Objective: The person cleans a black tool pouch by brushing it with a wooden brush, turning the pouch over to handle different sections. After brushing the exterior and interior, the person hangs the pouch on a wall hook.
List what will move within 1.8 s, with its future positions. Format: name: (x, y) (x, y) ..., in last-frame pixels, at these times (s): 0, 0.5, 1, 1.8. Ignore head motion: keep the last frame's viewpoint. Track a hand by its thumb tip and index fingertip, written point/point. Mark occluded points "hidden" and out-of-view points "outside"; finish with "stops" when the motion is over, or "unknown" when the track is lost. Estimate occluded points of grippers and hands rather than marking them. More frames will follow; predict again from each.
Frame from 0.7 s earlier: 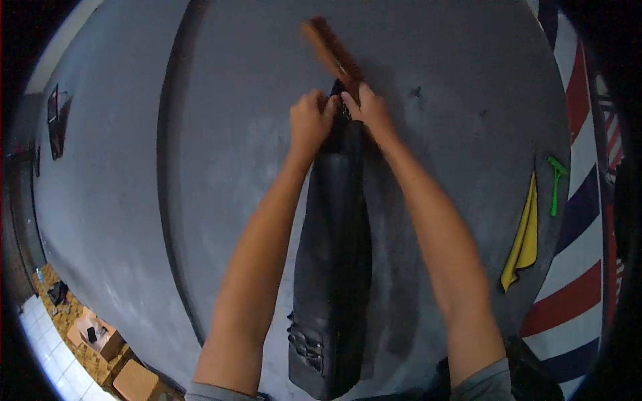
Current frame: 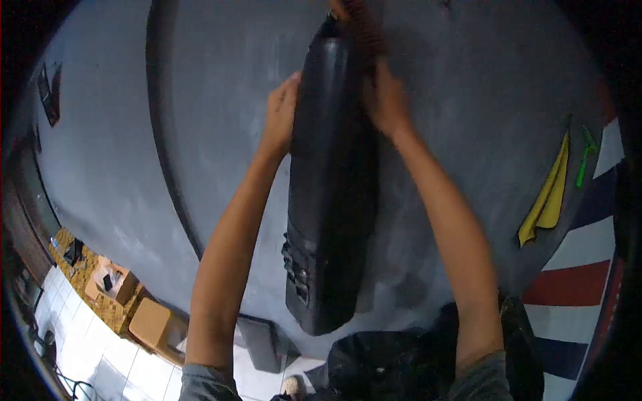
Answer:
black tool pouch: (331, 185) (332, 203) (320, 223) (357, 206)
wooden brush: (365, 32) (368, 132) (351, 196) (401, 295)
left hand: (304, 80)/(316, 80) (318, 199)/(305, 171) (306, 269)/(294, 242) (310, 282)/(305, 264)
right hand: (365, 75)/(373, 61) (350, 175)/(365, 149) (331, 247)/(352, 224) (330, 294)/(347, 288)

